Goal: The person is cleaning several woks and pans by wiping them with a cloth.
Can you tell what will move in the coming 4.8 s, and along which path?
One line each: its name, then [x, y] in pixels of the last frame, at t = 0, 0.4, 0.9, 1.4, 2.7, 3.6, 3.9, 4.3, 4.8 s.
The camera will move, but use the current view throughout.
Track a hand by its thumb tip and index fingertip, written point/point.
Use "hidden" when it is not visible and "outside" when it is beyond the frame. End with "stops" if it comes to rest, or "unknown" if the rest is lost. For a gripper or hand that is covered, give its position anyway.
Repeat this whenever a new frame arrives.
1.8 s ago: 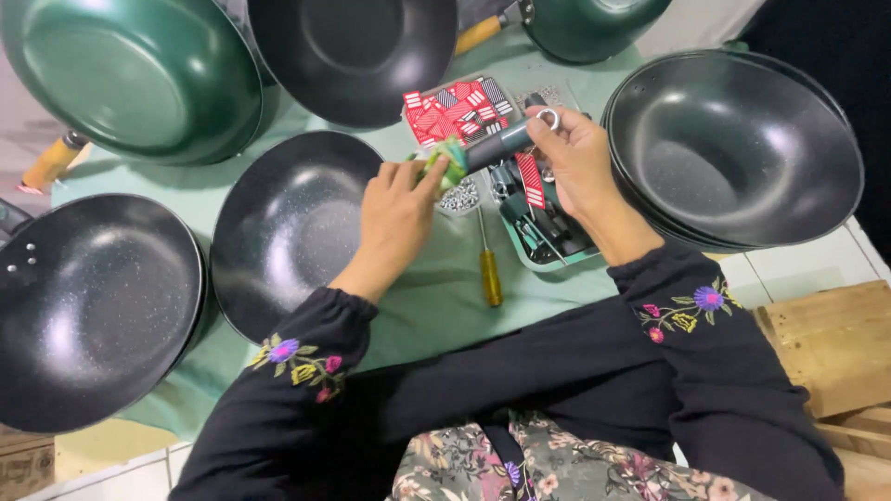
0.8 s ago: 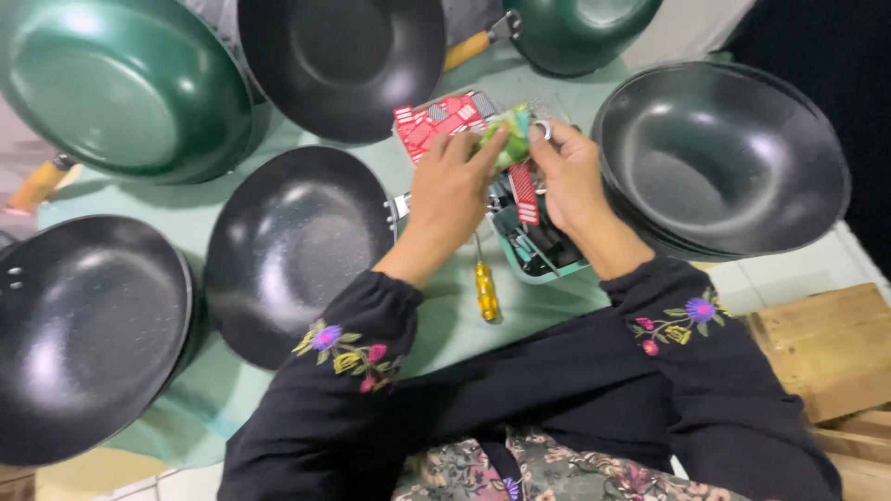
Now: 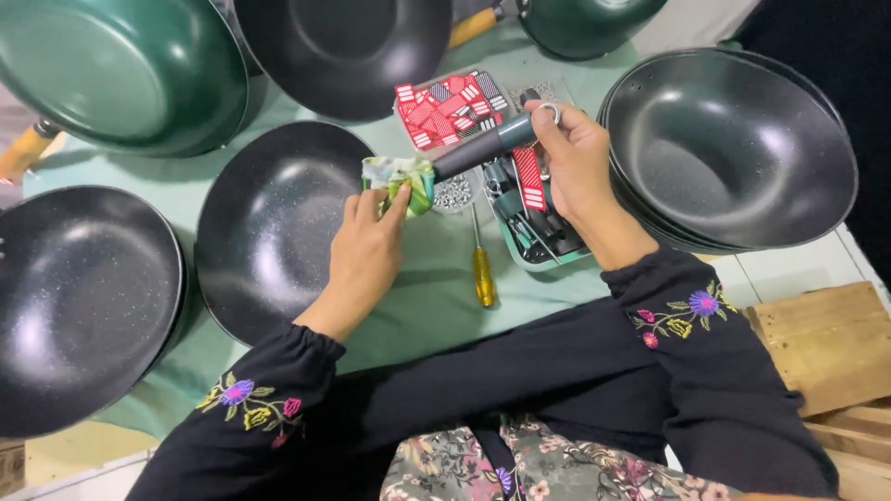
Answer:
green patterned cloth: [398, 181] [412, 159] [509, 102] [411, 157] [504, 114] [387, 167] [372, 139] [383, 191] [326, 105]
left hand: [395, 214]/[406, 188] [418, 192]/[418, 162] [531, 133]/[537, 102] [410, 204]/[430, 168] [520, 158]/[536, 144] [382, 207]/[394, 182] [369, 180]/[382, 153] [370, 232]/[390, 202] [335, 138]/[340, 112]
right hand: [534, 110]/[528, 105] [537, 111]/[524, 105] [554, 109]/[537, 107] [548, 109]/[530, 100] [568, 112]/[546, 118] [560, 108]/[532, 105] [560, 104]/[529, 103] [529, 118]/[522, 98] [520, 130]/[526, 96]

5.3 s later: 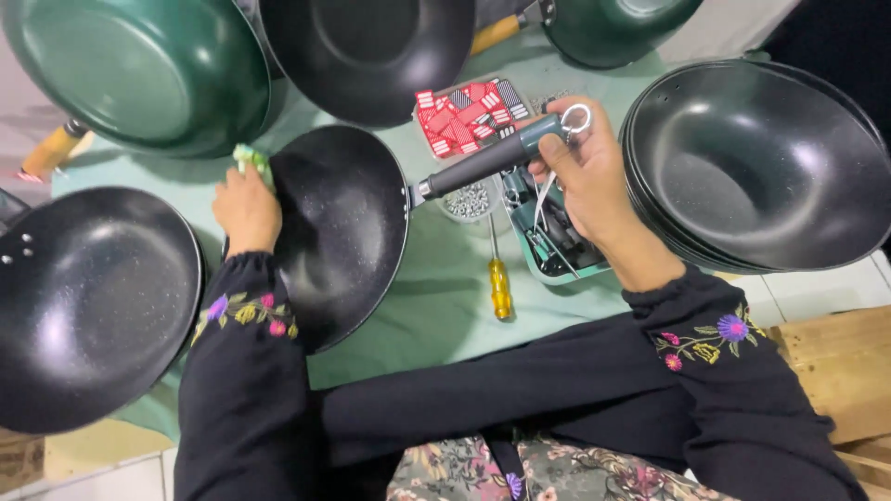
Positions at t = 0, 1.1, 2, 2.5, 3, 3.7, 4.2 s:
green wok with black interior and gray handle: [323, 234] [334, 238] [351, 228] [349, 228] [349, 228] [338, 231] [339, 240]
green patterned cloth: [252, 163] [378, 303] [521, 115] [556, 105] [591, 85] [579, 92] [563, 106]
left hand: [257, 184]/[250, 170] [356, 321]/[371, 307] [527, 170]/[558, 125] [565, 167]/[592, 125] [583, 130]/[602, 91] [584, 136]/[594, 100] [568, 151]/[581, 111]
right hand: [543, 146]/[554, 111] [557, 132]/[575, 97] [576, 130]/[583, 97] [659, 111]/[581, 93] [657, 112]/[574, 92] [649, 116]/[565, 106] [629, 125]/[557, 106]

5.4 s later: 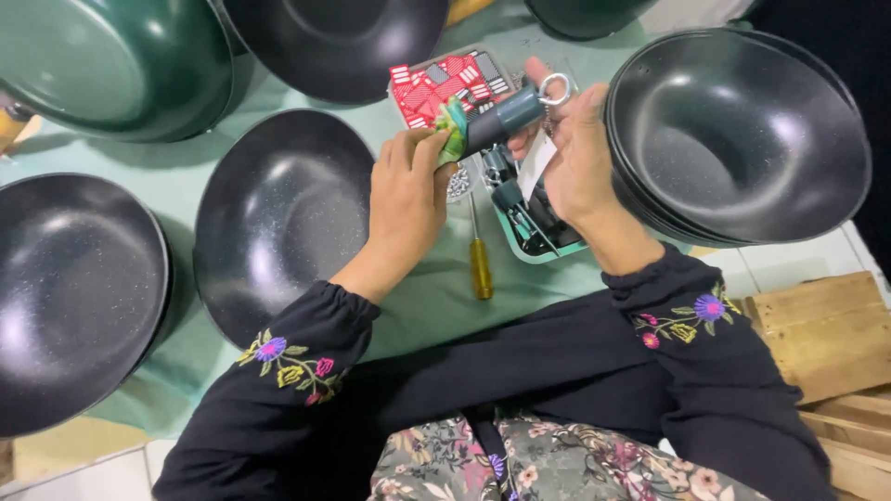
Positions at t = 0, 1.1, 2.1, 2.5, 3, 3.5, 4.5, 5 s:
green wok with black interior and gray handle: [297, 228] [281, 238] [281, 217] [231, 229] [277, 201] [327, 181] [351, 193] [347, 204]
green patterned cloth: [450, 131] [423, 143] [400, 184] [390, 155] [310, 44] [319, 89] [331, 154] [236, 157]
left hand: [449, 169]/[444, 133] [431, 182]/[433, 127] [379, 227]/[384, 175] [360, 179]/[360, 135] [279, 62]/[276, 52] [340, 83]/[342, 44] [364, 209]/[350, 157] [245, 189]/[237, 160]
right hand: [607, 93]/[526, 66] [513, 128]/[521, 80] [543, 91]/[566, 57] [501, 162]/[535, 39] [495, 117]/[528, 54] [536, 59]/[547, 44] [527, 89]/[542, 81] [512, 94]/[530, 84]

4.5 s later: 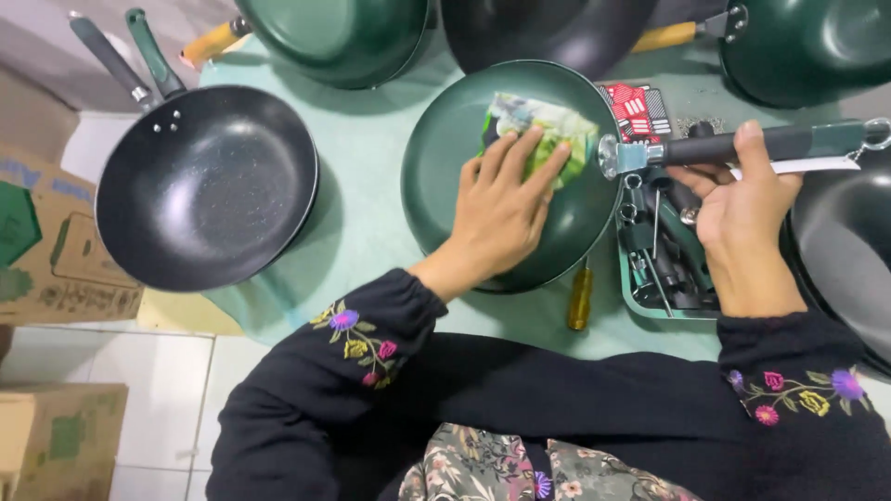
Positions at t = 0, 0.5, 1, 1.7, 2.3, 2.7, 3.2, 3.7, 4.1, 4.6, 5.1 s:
green patterned cloth: [543, 134] [431, 112] [422, 189] [487, 100] [422, 115] [409, 187] [484, 162] [559, 81] [523, 65] [430, 107] [417, 212]
left hand: [546, 192]/[562, 142] [429, 141]/[428, 115] [430, 232]/[426, 190] [500, 138]/[506, 94] [422, 132]/[421, 113] [419, 205]/[401, 174] [491, 218]/[509, 169] [559, 107]/[571, 90] [505, 74]/[516, 61] [423, 124]/[432, 107] [427, 236]/[415, 193]
right hand: [750, 132]/[764, 129] [732, 132]/[749, 129] [730, 133]/[748, 123] [736, 134]/[748, 129] [738, 133]/[758, 126] [736, 133]/[759, 128] [745, 127]/[760, 118] [738, 131]/[752, 125] [740, 132]/[751, 125] stops

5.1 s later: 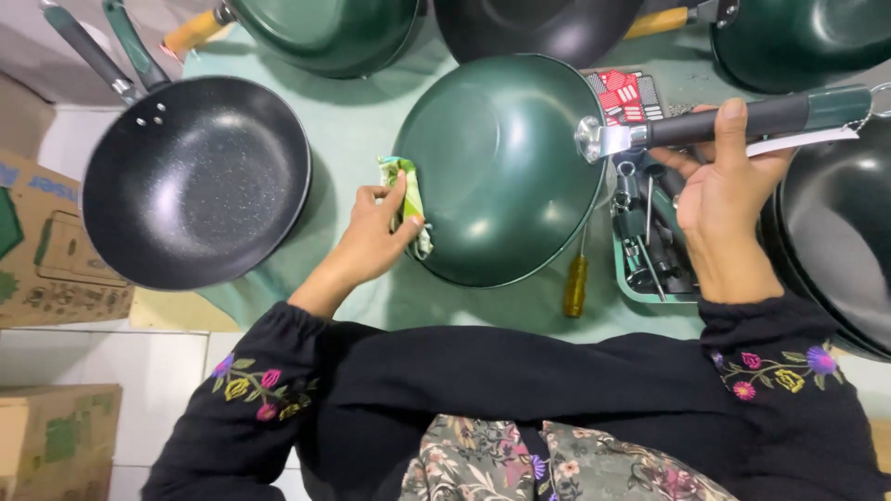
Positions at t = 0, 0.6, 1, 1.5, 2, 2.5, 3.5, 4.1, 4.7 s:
green patterned cloth: [405, 198] [496, 156] [483, 65] [406, 129] [414, 214] [518, 136] [399, 126] [430, 254] [517, 157]
left hand: [416, 222]/[403, 179] [518, 215]/[515, 150] [496, 87]/[483, 53] [412, 136]/[395, 115] [425, 258]/[410, 189] [523, 201]/[543, 139] [394, 129]/[392, 128] [432, 276]/[413, 224] [526, 219]/[536, 163]
right hand: [734, 110]/[762, 98] [728, 116]/[735, 107] [737, 109]/[735, 103] [734, 107]/[761, 98] [735, 105]/[754, 101] [736, 107]/[743, 101] [740, 105]/[755, 99] [739, 106]/[749, 98] [739, 111]/[745, 104]

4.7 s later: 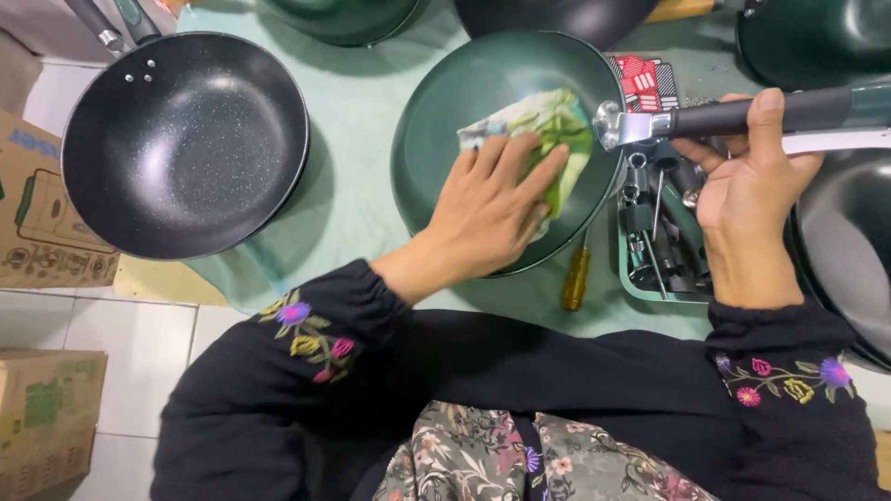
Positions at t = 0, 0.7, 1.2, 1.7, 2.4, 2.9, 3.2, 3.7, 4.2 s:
green patterned cloth: [540, 136] [502, 39] [406, 130] [430, 202] [565, 89] [514, 43] [428, 91] [393, 182] [483, 232]
left hand: [544, 202]/[560, 144] [493, 42]/[485, 26] [405, 143]/[392, 118] [438, 250]/[424, 186] [569, 141]/[579, 89] [507, 50]/[499, 36] [426, 99]/[417, 82] [396, 234]/[391, 180] [448, 250]/[489, 257]
right hand: [773, 101]/[777, 96] [764, 103]/[777, 95] [761, 102]/[788, 96] [756, 102]/[776, 98] [757, 105]/[777, 96] [750, 105]/[779, 94] [747, 102]/[775, 98] [739, 100]/[759, 95] [741, 101]/[747, 98]

